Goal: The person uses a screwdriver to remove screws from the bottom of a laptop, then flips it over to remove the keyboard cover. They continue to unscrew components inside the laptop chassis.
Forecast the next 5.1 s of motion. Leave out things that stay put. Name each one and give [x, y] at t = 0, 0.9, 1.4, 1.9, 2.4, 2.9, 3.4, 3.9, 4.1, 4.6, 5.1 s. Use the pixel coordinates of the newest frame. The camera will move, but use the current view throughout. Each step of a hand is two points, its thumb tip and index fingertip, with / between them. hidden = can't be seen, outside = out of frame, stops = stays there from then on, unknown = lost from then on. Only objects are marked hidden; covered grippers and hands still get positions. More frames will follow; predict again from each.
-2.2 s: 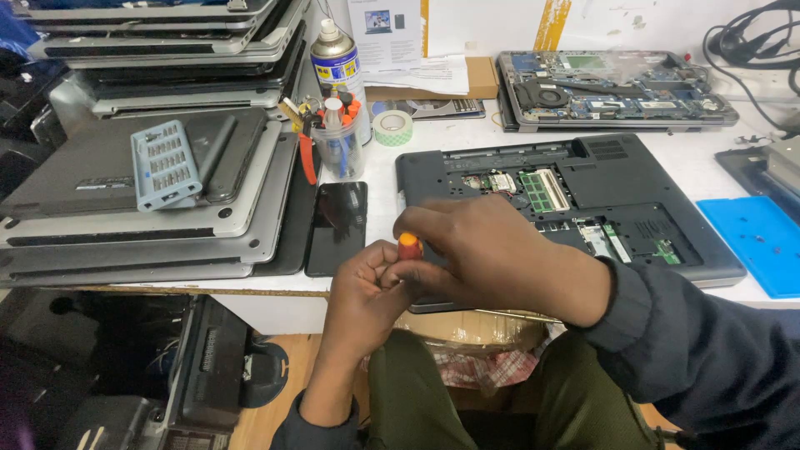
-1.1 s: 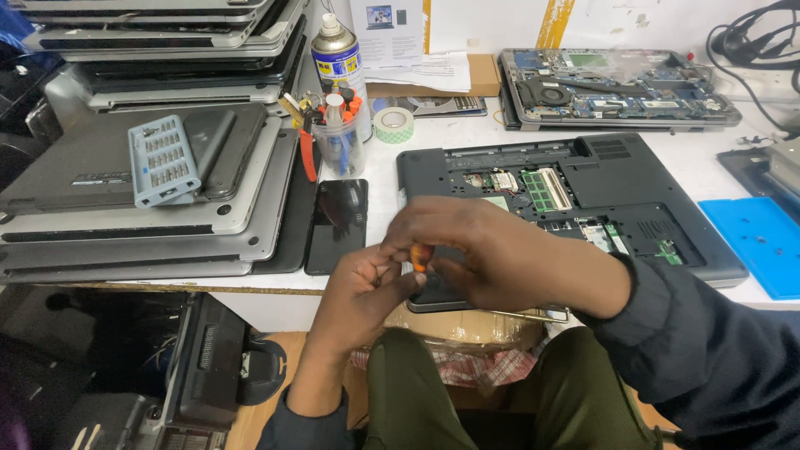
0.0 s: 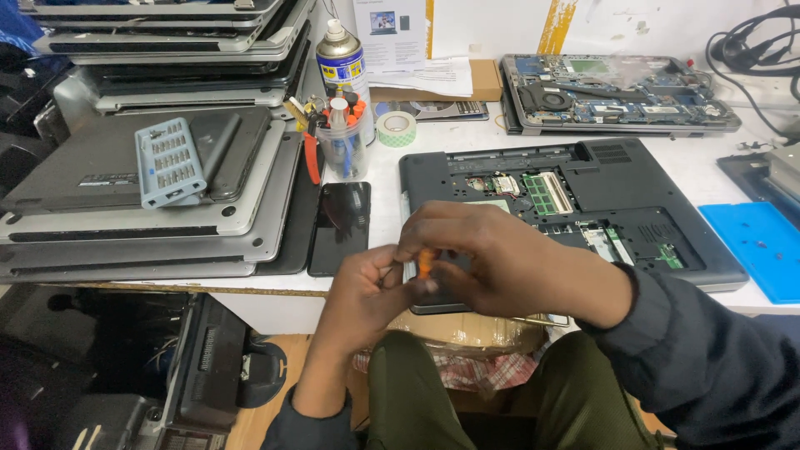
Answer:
orange and red screwdriver: [425, 261] [431, 255] [427, 257] [424, 262] [422, 269] [422, 261] [420, 265] [419, 270] [421, 266] [427, 253] [476, 242]
left hand: [433, 284]/[416, 283] [370, 281]/[372, 274] [369, 285]/[373, 275] [370, 283]/[371, 273] [372, 284]/[373, 273] [374, 289]/[374, 276] [380, 295]/[377, 277] [382, 299]/[380, 283] [385, 300]/[382, 284] [380, 302]/[384, 287] [441, 303]/[442, 284]
right hand: [431, 259]/[401, 260] [426, 261]/[411, 261] [426, 263]/[404, 268] [424, 267]/[402, 273] [445, 272]/[401, 279] [424, 279]/[400, 274] [404, 272]/[406, 275] [442, 274]/[406, 278] [412, 269]/[405, 273] [417, 253]/[409, 259] [461, 236]/[460, 239]

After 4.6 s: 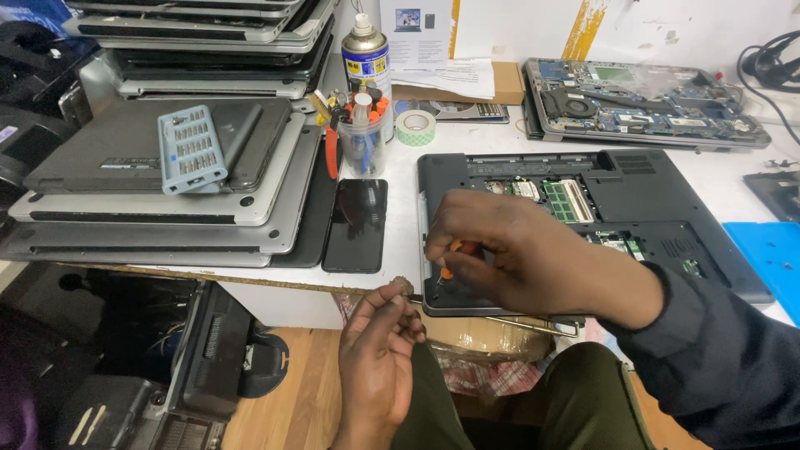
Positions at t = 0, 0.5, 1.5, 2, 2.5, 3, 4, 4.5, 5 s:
orange and red screwdriver: [452, 256] [504, 249] [508, 256] [503, 257] [499, 258] [511, 245] [508, 243] [510, 246] [515, 244]
left hand: [395, 303]/[399, 288] [457, 307]/[459, 288] [468, 260]/[463, 243] [487, 276]/[480, 269] [500, 275]/[491, 274] [507, 273]/[490, 273] [538, 276]/[514, 266] [512, 267]/[483, 277] [527, 274]/[502, 263]
right hand: [442, 257]/[433, 261] [489, 242]/[488, 244] [534, 268]/[489, 257] [483, 255]/[489, 256] [503, 267]/[495, 266] [529, 247]/[509, 263] [512, 247]/[503, 234] [526, 251]/[507, 243] [509, 256]/[498, 238]

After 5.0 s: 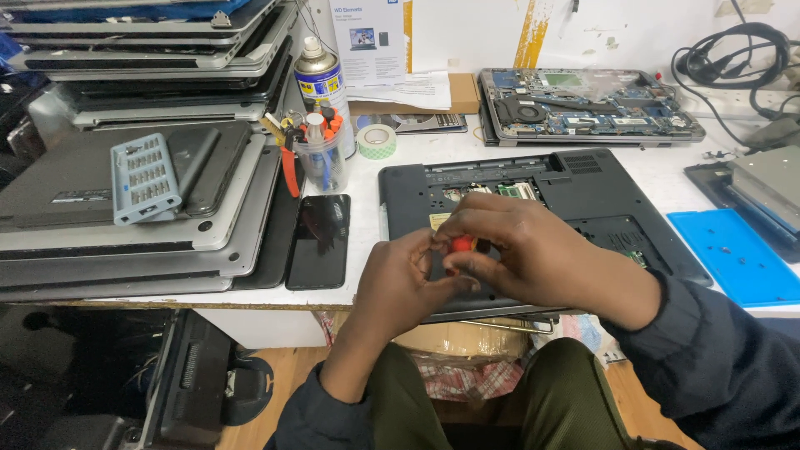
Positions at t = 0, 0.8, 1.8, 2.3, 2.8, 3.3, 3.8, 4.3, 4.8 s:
orange and red screwdriver: [460, 247] [454, 243] [454, 255] [448, 262] [454, 257] [446, 257] [448, 258] [467, 231] [542, 199]
left hand: [476, 276]/[452, 267] [388, 268]/[385, 269] [382, 277]/[380, 273] [383, 277]/[383, 274] [385, 279]/[385, 275] [384, 278]/[383, 276] [384, 278]/[384, 276] [370, 265]/[372, 257] [486, 237]/[497, 226]
right hand: [451, 260]/[439, 243] [437, 268]/[435, 271] [445, 260]/[429, 261] [446, 260]/[428, 260] [431, 265]/[430, 267] [493, 263]/[442, 275] [447, 256]/[435, 257] [459, 228]/[456, 231] [540, 191]/[537, 185]

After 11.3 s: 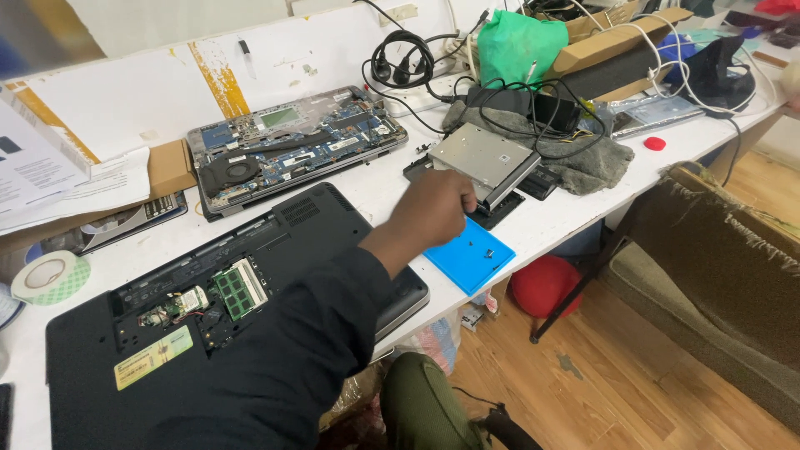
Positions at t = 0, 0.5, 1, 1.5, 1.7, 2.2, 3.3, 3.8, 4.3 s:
orange and red screwdriver: hidden hidden outside [396, 285] [371, 271] [391, 283] [394, 265] [396, 263] [407, 237]
black laptop with open bottom panels: [231, 328] [231, 328] [231, 328] [227, 340] [215, 343] [215, 351] [247, 340] [244, 336] [240, 321]
left hand: [455, 209]/[466, 213] [446, 199]/[455, 203] [261, 341]/[258, 310] outside outside outside [18, 376]/[13, 385] [34, 360]/[1, 419] [20, 392]/outside

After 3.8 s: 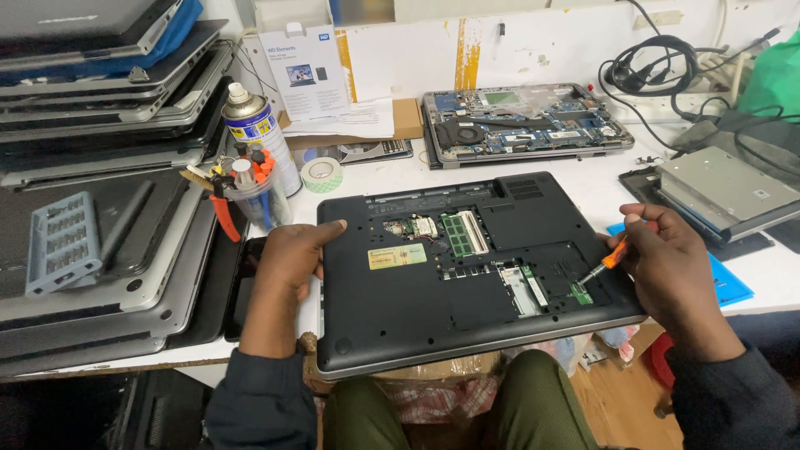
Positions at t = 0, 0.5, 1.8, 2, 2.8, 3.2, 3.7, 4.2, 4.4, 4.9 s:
orange and red screwdriver: [615, 255] [629, 235] [656, 242] stops
black laptop with open bottom panels: [468, 265] [466, 252] [474, 215] [472, 216] [465, 215] [466, 216] [466, 218] [466, 218] stops
left hand: [342, 223]/[320, 253] [331, 240]/[293, 225] [317, 210]/[280, 205] stops
right hand: [633, 215]/[625, 212] [653, 206]/[648, 198] [688, 201]/[686, 187] [684, 200]/[688, 187] [691, 199]/[687, 187] [692, 200]/[686, 188] [690, 200]/[686, 188] [689, 201]/[685, 189] [689, 202]/[684, 190] [696, 200]/[685, 190]

